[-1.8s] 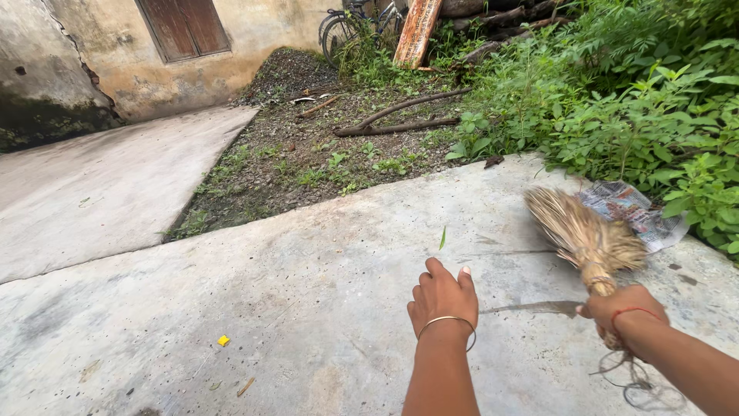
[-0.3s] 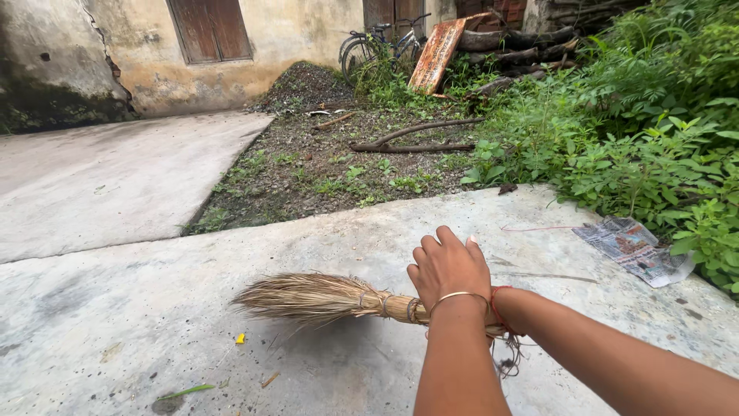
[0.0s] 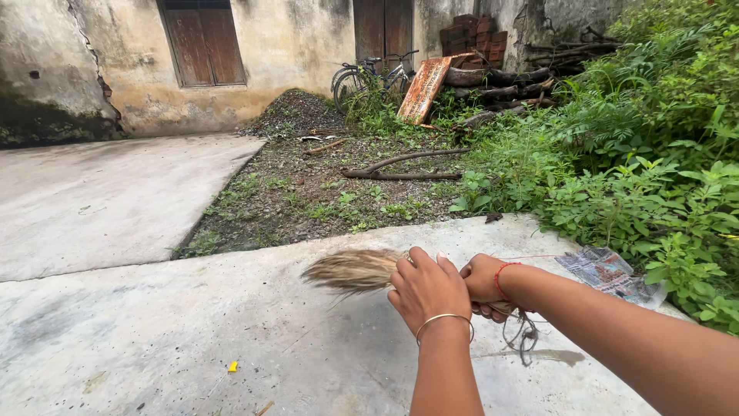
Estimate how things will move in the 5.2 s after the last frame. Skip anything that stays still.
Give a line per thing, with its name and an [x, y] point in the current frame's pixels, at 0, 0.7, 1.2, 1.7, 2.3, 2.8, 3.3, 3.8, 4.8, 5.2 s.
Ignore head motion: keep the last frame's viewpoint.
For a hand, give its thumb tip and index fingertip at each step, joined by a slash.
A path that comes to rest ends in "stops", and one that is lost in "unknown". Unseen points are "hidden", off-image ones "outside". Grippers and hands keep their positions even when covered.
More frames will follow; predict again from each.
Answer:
straw hand broom: [387, 274] [480, 266] [364, 267] [521, 266] [329, 277] [506, 255] [473, 243] [361, 277] [357, 294] [190, 292]
left hand: [442, 257]/[422, 260] [400, 273]/[383, 275] [436, 247]/[425, 252] [452, 249]/[442, 257] [391, 241]/[375, 242] [410, 246]/[395, 246] [450, 260]/[432, 258] [389, 295]/[375, 297] [321, 295]/[299, 306] [256, 294]/[276, 306]
right hand: [449, 290]/[465, 302] [463, 289]/[478, 300] [432, 322]/[432, 319] [515, 294]/[537, 309] [411, 297]/[417, 294] [474, 276]/[488, 287] [473, 285]/[485, 291] [391, 318]/[396, 310] [365, 332]/[384, 332] [286, 306]/[288, 320]

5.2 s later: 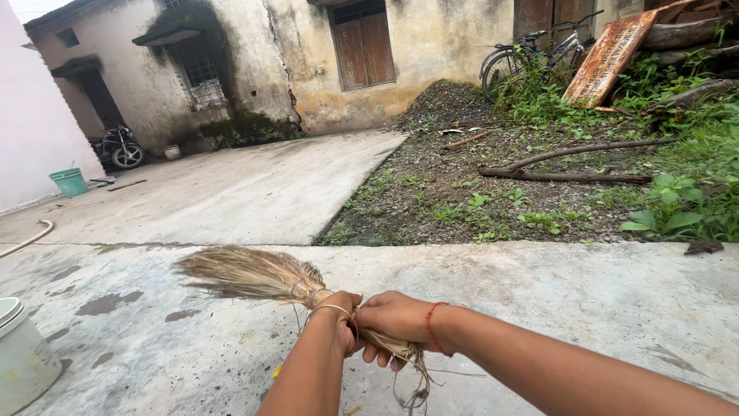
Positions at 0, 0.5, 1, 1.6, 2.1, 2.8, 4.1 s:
straw hand broom: [294, 287] [504, 352] [323, 348] outside outside [305, 353] [353, 339]
left hand: [357, 297]/[374, 312] [474, 389]/[443, 410] [325, 391]/[302, 406] outside outside [251, 395]/[216, 399] [348, 357]/[316, 365]
right hand: [362, 322]/[364, 336] [430, 293]/[435, 294] [472, 335]/[469, 324] [464, 338]/[460, 330] [450, 342]/[451, 338] [451, 344]/[451, 344] [448, 347]/[455, 344]

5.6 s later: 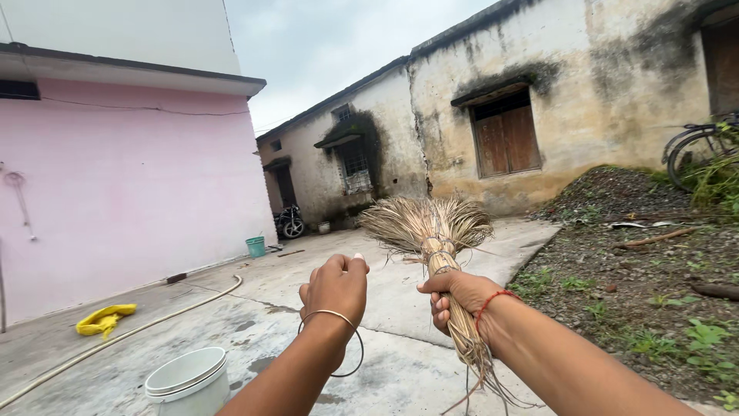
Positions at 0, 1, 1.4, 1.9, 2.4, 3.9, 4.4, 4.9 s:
straw hand broom: [435, 245] [649, 360] outside outside outside outside outside outside
left hand: [358, 260]/[361, 274] [522, 320]/[517, 338] [548, 404]/outside outside outside outside outside outside
right hand: [421, 288]/[431, 286] [604, 382]/[620, 399] outside outside outside outside outside outside

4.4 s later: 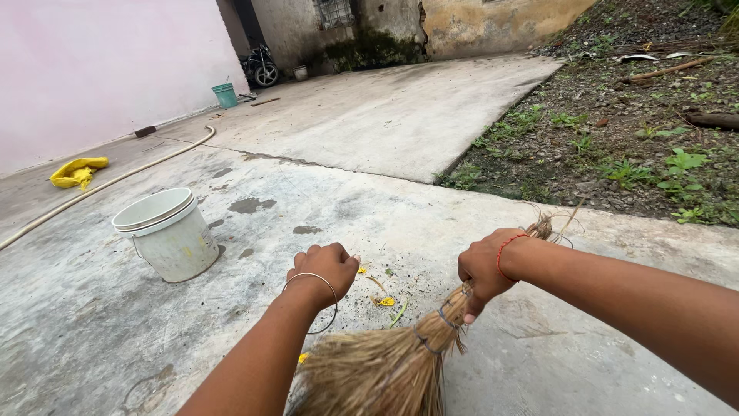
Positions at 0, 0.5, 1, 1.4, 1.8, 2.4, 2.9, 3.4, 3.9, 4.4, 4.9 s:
straw hand broom: [410, 349] [402, 320] [357, 270] [348, 380] [266, 306] [273, 296] [226, 359] [177, 315] [274, 271] [274, 326] [303, 267]
left hand: [356, 261]/[345, 268] [375, 248]/[363, 253] [371, 241]/[358, 243] [343, 252]/[333, 257] [311, 263]/[304, 264] [195, 284]/[191, 291] [209, 277]/[203, 282] [198, 291]/[192, 291] [205, 301]/[195, 305] [231, 287]/[222, 292] [288, 258]/[279, 265]
right hand: [472, 330]/[490, 298] [480, 289]/[510, 266] [415, 275]/[448, 251] [388, 359]/[423, 327] [332, 324]/[368, 307] [307, 311]/[334, 291] [269, 334]/[299, 311] [243, 315]/[266, 302] [303, 277]/[315, 268] [328, 292]/[338, 289] [361, 242]/[384, 241]

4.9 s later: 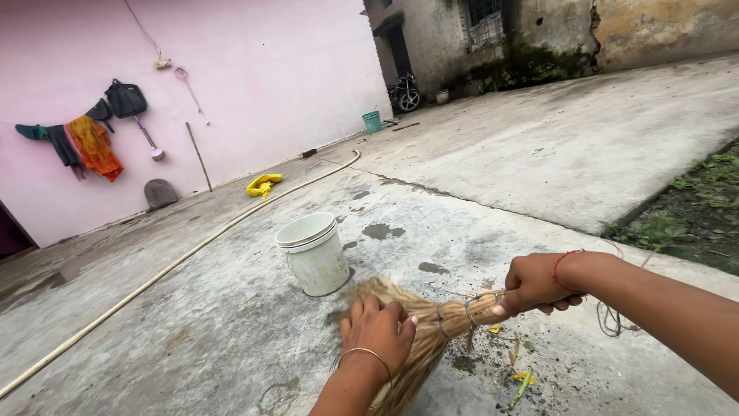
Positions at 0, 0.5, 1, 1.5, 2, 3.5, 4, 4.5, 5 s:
straw hand broom: [427, 327] [488, 253] [551, 297] [632, 359] [579, 262] [482, 318] [466, 222] [459, 214] [417, 265]
left hand: [413, 320]/[402, 322] [430, 289]/[415, 294] [514, 267]/[502, 268] [505, 261]/[492, 262] [527, 260]/[513, 259] [494, 255]/[486, 254] [485, 235]/[475, 234] [469, 226]/[457, 225] [422, 227]/[414, 218]
right hand: [499, 313]/[530, 315] [531, 278]/[560, 266] [614, 304]/[642, 290] outside [704, 271]/[729, 278] [542, 315]/[558, 307] [526, 239]/[550, 218] [511, 219]/[533, 197] [468, 261]/[491, 265]

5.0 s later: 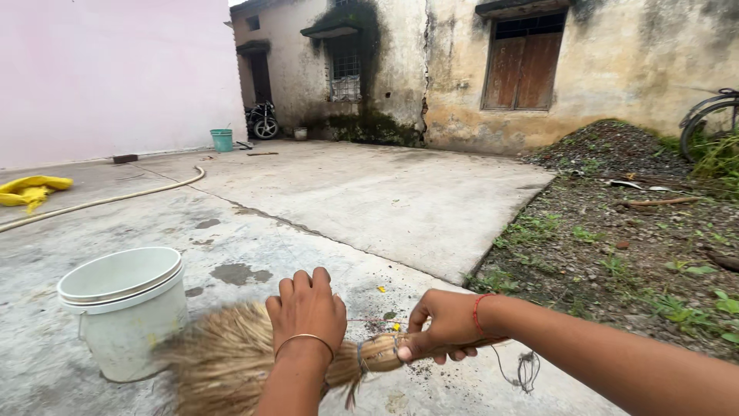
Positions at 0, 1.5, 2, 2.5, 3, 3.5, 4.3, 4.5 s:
straw hand broom: [329, 361] [328, 301] [274, 376] [71, 406] [307, 333] [265, 364] [336, 325] [414, 344]
left hand: [333, 300]/[320, 286] [325, 291]/[313, 272] [332, 294]/[322, 279] [201, 336]/[190, 318] [226, 344]/[215, 329] [259, 325]/[252, 304] [342, 281]/[336, 266] [362, 291]/[355, 274]
right hand: [404, 356]/[423, 356] [386, 341]/[394, 325] [381, 377]/[371, 357] outside/[231, 402] [339, 349]/[333, 340] [340, 358]/[321, 344] [403, 323]/[384, 309] [467, 345]/[438, 340]

